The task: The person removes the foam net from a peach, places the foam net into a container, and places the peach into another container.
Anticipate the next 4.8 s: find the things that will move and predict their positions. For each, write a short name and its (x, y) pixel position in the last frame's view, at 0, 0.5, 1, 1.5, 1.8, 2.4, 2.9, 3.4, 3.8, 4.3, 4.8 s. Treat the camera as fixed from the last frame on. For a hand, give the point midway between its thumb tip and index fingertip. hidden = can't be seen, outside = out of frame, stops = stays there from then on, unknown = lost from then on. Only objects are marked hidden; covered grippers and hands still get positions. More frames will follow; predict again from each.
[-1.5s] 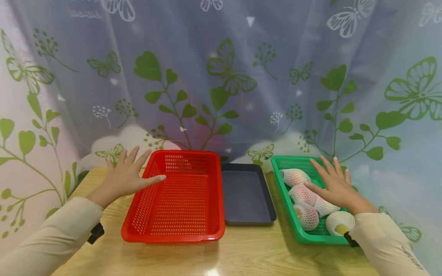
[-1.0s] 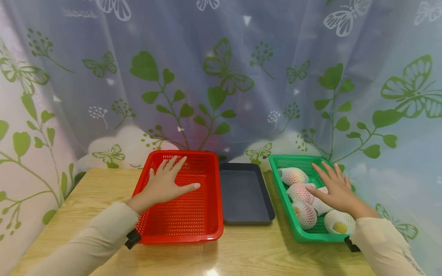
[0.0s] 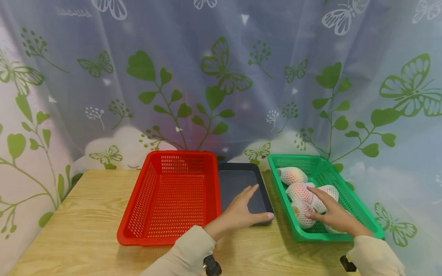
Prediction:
pink peach: (303, 214) (303, 214) (303, 214) (302, 212) (301, 211) (301, 212) (301, 212) (304, 211) (311, 207) (307, 198) (288, 201)
white foam net: (303, 213) (303, 213) (303, 213) (303, 212) (303, 211) (303, 212) (303, 212) (306, 211) (312, 207) (309, 198) (290, 201)
left hand: (262, 195) (284, 212) (290, 218) (293, 221) (293, 221) (293, 222) (293, 222) (293, 221) (286, 215) (274, 202) (265, 203)
right hand: (302, 196) (299, 201) (297, 205) (293, 206) (293, 207) (293, 207) (293, 207) (297, 204) (305, 198) (301, 191) (282, 194)

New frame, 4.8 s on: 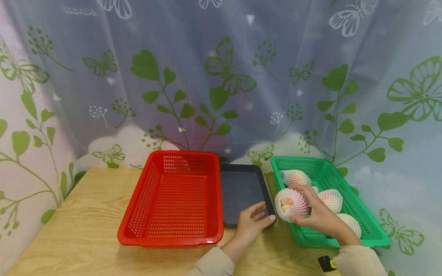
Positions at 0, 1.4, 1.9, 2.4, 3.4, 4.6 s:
pink peach: (291, 205) (253, 238) stops
white foam net: (293, 205) (254, 238) stops
left hand: (267, 206) (248, 239) (248, 237) (246, 236) (249, 231) (220, 211)
right hand: (285, 197) (250, 231) (250, 231) (250, 231) (265, 215) (292, 212)

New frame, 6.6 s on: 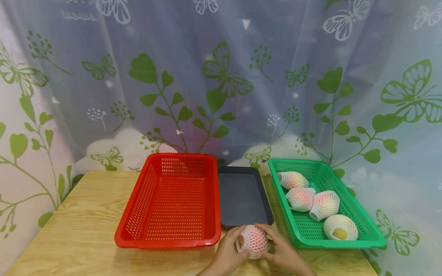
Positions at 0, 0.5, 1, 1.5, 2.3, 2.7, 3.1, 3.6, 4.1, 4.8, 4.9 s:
pink peach: (252, 242) (253, 241) (254, 237) (260, 226) (254, 216) (249, 215) (247, 214) (246, 216) (242, 217) (238, 216) (237, 216)
white foam net: (253, 242) (253, 241) (254, 237) (260, 226) (253, 216) (248, 215) (246, 214) (245, 216) stops
left hand: (247, 233) (249, 232) (252, 230) (257, 218) (250, 206) (240, 201) (228, 205) (229, 211) stops
right hand: (254, 233) (252, 234) (255, 229) (260, 221) (254, 211) (249, 209) stops

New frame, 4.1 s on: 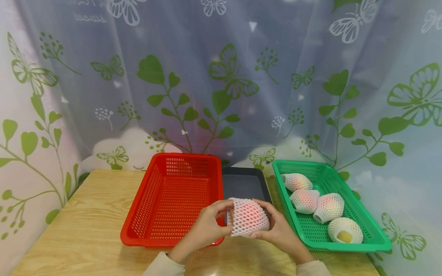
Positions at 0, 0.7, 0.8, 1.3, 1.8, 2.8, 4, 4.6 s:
pink peach: (247, 218) (242, 217) (242, 217) (240, 217) (238, 217) (225, 209) (187, 210) (182, 214)
white foam net: (248, 218) (247, 218) (247, 218) (245, 218) (245, 218) (248, 210) (247, 202) (243, 208)
left hand: (233, 211) (232, 211) (233, 210) (234, 210) (234, 211) (223, 202) (191, 203) (185, 207)
right hand: (250, 212) (252, 212) (252, 211) (251, 211) (253, 212) (255, 205) (257, 193) (251, 199)

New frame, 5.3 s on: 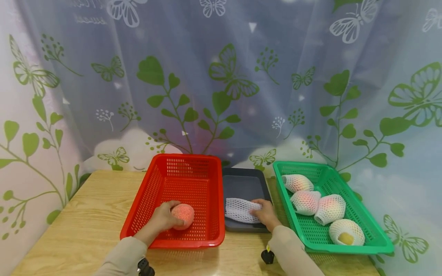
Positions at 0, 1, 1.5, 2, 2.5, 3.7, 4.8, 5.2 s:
left hand: (185, 209) (185, 209) (185, 208) (187, 206) (192, 200) (254, 206) (294, 228) (295, 230)
right hand: (250, 204) (249, 203) (250, 201) (250, 198) (252, 194) (301, 191) (338, 208) (335, 213)

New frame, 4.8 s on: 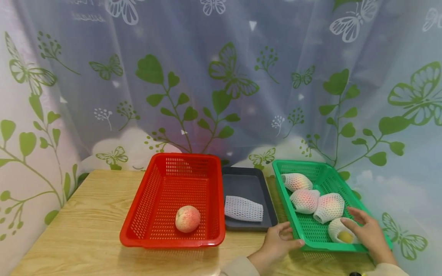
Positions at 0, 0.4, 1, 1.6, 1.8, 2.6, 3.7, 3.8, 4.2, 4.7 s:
yellowish peach in foam net: (344, 231) (344, 231) (338, 229) (337, 229) (337, 228) (337, 228) (335, 225) (334, 224) (327, 217) (311, 212)
left hand: (294, 227) (295, 228) (296, 230) (296, 229) (296, 230) (296, 229) (295, 229) (295, 229) (291, 222) (278, 213)
right hand: (337, 207) (334, 212) (329, 216) (326, 216) (326, 217) (325, 217) (324, 213) (324, 212) (319, 204) (306, 198)

